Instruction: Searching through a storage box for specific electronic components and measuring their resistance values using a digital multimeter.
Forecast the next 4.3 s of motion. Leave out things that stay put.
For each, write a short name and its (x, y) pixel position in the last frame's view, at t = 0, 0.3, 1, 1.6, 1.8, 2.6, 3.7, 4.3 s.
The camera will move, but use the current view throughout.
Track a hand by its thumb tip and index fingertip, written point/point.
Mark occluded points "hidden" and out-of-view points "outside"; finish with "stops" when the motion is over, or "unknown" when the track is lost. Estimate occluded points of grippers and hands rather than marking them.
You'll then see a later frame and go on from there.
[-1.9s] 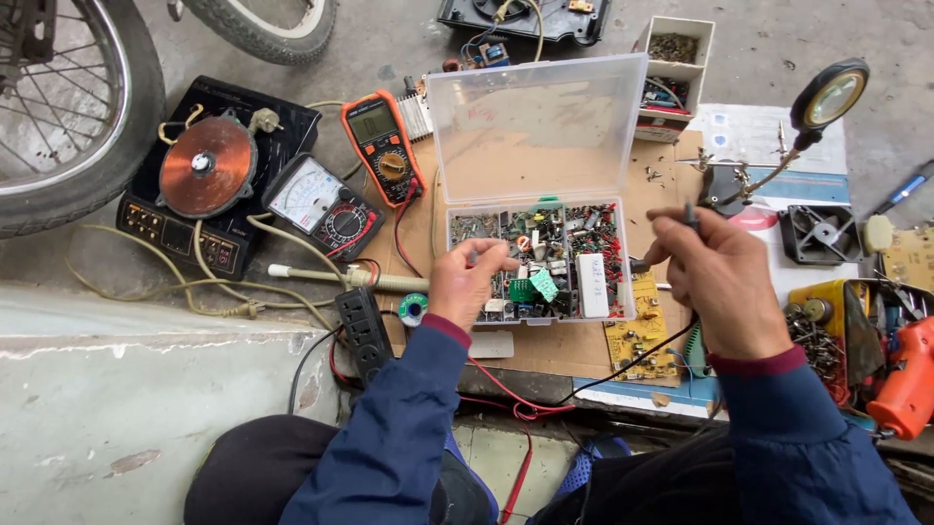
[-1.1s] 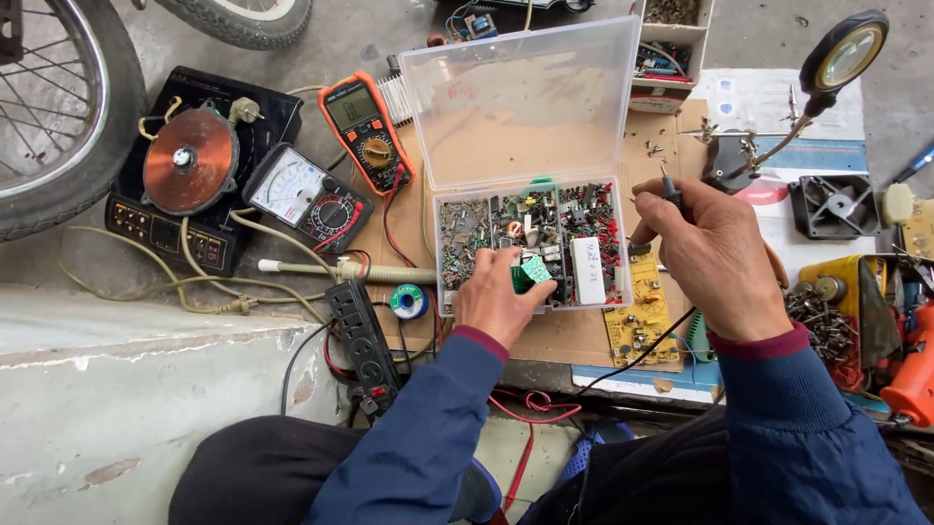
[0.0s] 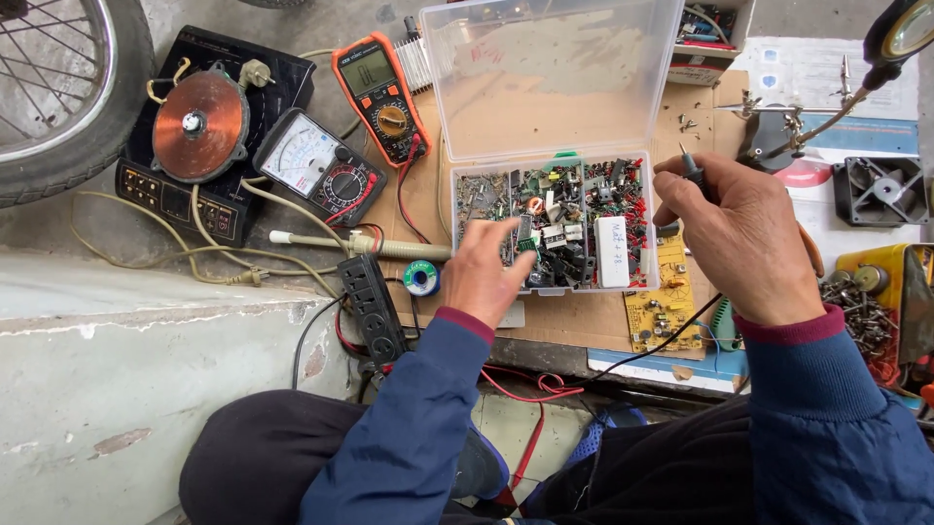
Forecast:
black multimeter probe: (693, 172) (695, 173) (695, 175) (688, 179) (687, 181) (682, 180) (682, 191) (683, 197)
small green rectangular circuit board: (524, 248) (527, 255) (491, 238) (472, 241) stops
left hand: (525, 254)/(515, 221) (530, 265)/(525, 244) (483, 239)/(473, 236) (534, 278)/(523, 268) (535, 282)/(528, 278) (540, 276)/(535, 277) (538, 252)/(525, 222) (548, 266)/(561, 223)
right hand: (669, 183)/(654, 177) (670, 182)/(654, 177) (670, 186)/(657, 182) (664, 191)/(652, 186) (662, 191)/(652, 187) (658, 190)/(649, 186) (659, 203)/(653, 201) (656, 201)/(652, 200)

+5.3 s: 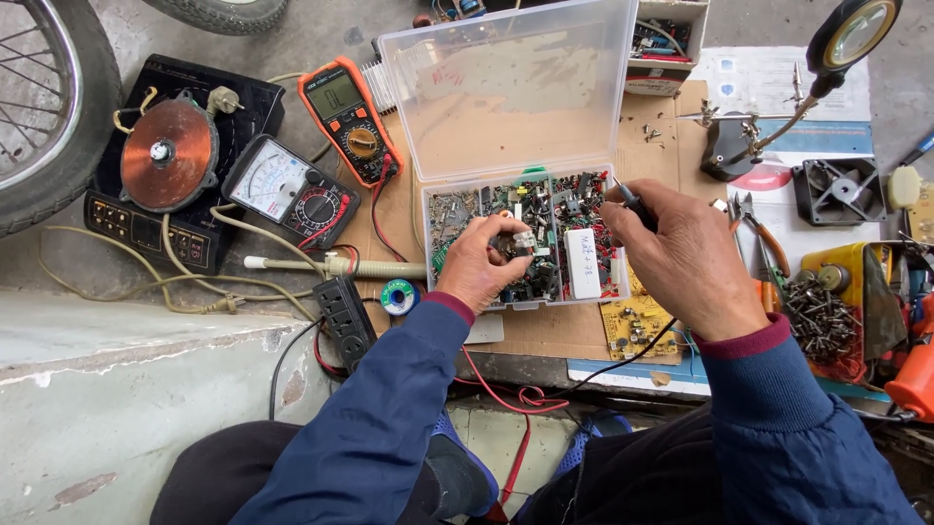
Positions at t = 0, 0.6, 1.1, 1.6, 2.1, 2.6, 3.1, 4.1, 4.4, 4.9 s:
black multimeter probe: (635, 204) (630, 204) (627, 208) (623, 220) (550, 206) (538, 199) (538, 237) (512, 242) (518, 240) (528, 231)
red multimeter probe: hidden hidden hidden hidden hidden hidden (504, 254) (476, 230) (485, 241) hidden
small metal and white component: (514, 244) (447, 237) (453, 218) (445, 210) stops
left hand: (523, 264)/(525, 236) (460, 257)/(452, 226) (455, 233)/(448, 210) (503, 249)/(492, 222) (515, 252)/(498, 220) (517, 259)/(500, 228) (508, 252)/(488, 218) (474, 231)/(469, 201) (481, 233)/(470, 203) (490, 250)/(480, 218)
right hand: (613, 214)/(613, 211) (608, 215)/(610, 209) (608, 220)/(609, 215) (606, 230)/(606, 225) (538, 211)/(537, 206) (534, 207)/(527, 192) (532, 247)/(526, 232) (512, 252)/(505, 229) (513, 250)/(508, 234) (521, 241)/(511, 233)

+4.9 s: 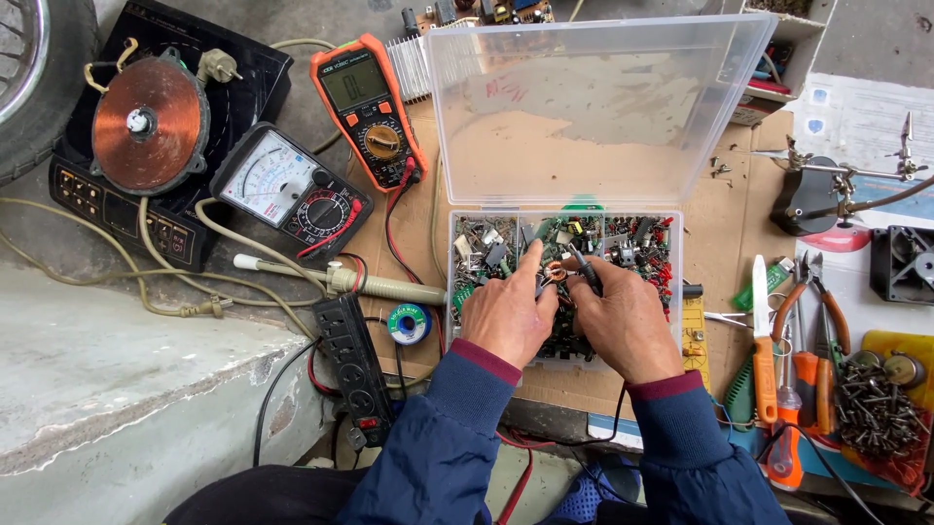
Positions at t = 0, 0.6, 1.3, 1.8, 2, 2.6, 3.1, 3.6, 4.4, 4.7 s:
black multimeter probe: (587, 271) (589, 271) (677, 283) (713, 289) (710, 282) (703, 286) (652, 268) stops
red multimeter probe: hidden hidden hidden hidden (543, 272) (528, 239) (542, 234) hidden hidden hidden
rounded green circuit board: (546, 230) (546, 230) (546, 230) (551, 238) (558, 247) (556, 245) (561, 241) (558, 239) stops
left hand: (538, 287)/(528, 242) (557, 296)/(534, 236) (568, 291)/(548, 230) (571, 281)/(548, 227) (556, 265)/(539, 242) (530, 250)/(526, 226) (537, 244)/(540, 231) (543, 248)/(543, 225) stops
right hand: (578, 285)/(564, 268) (580, 284)/(566, 267) (644, 289)/(672, 244) (680, 289)/(685, 262) (680, 284)/(684, 256) (677, 290)/(679, 270) (652, 289)/(663, 255) (656, 285)/(657, 259) (658, 278)/(651, 252) (663, 278)/(651, 253)

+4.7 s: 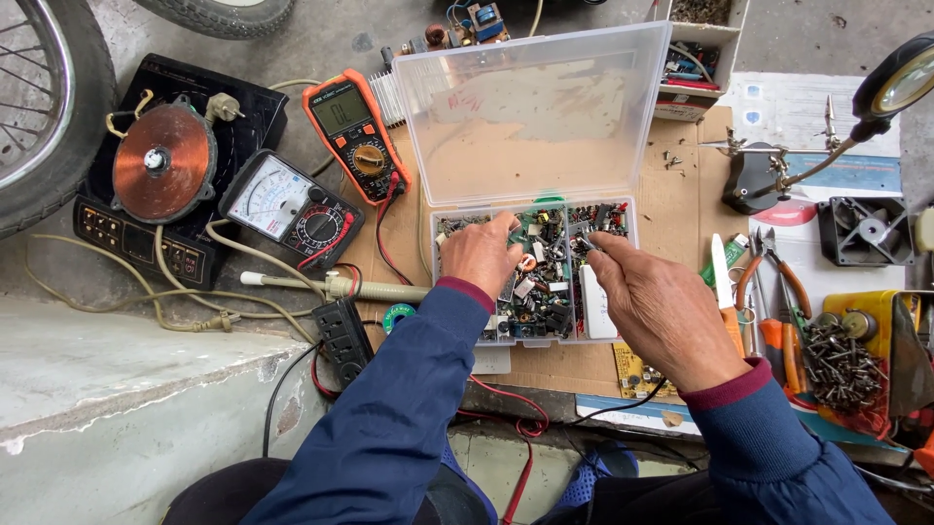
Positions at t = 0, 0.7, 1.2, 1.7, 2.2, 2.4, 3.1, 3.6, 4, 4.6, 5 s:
black multimeter probe: (593, 244) (591, 244) (598, 239) (588, 296) (573, 308) (571, 308) (570, 301) (557, 364) (526, 475) (516, 481) (518, 480)
red multimeter probe: hidden hidden (497, 231) (473, 253) (469, 258) (474, 262) (479, 267) (456, 365) hidden hidden hidden
rounded green circuit board: (518, 235) (520, 245) (522, 253) stops
tiny resistor with wire leads: hidden hidden (522, 226) (520, 237) (520, 240) (522, 244) (532, 251) (481, 337) (514, 404) (501, 418) (502, 419)
left hand: (517, 247)/(513, 234) (518, 244)/(514, 241) (513, 230)/(511, 231) (511, 240)/(509, 247) (513, 245)/(509, 250) (517, 246)/(513, 252) (523, 249)/(522, 253) (456, 336)/(472, 333) (489, 414)/(501, 397) (489, 434)/(492, 411) (492, 434)/(493, 411)
right hand: (601, 252)/(595, 236) (601, 251)/(595, 238) (609, 243)/(596, 231) (572, 262)/(556, 243) (554, 278)/(531, 260) (552, 275)/(533, 261) (560, 270)/(540, 264) (558, 337)/(542, 318) (526, 448)/(516, 420) (516, 452)/(506, 426) (518, 454)/(505, 428)

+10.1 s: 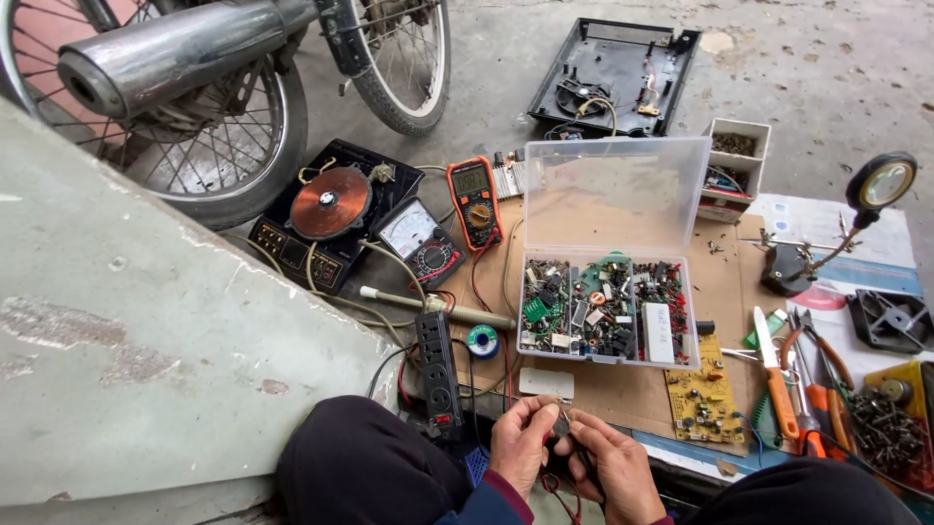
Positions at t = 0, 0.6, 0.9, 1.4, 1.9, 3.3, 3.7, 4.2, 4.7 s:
black multimeter probe: (585, 458) (586, 457) (586, 458) (584, 457) (585, 456) (586, 447) (585, 445) (603, 465) (604, 462)
red multimeter probe: (549, 437) (550, 439) (550, 439) (548, 438) (549, 437) hidden hidden (546, 415) (544, 415)
left hand: (549, 412)/(554, 402) (551, 411)/(555, 403) (551, 412)/(554, 402) (551, 411)/(554, 401) (551, 411)/(554, 402) (556, 403)/(557, 405) (559, 407)/(559, 404) (585, 408)/(576, 403) (575, 404)/(573, 409)

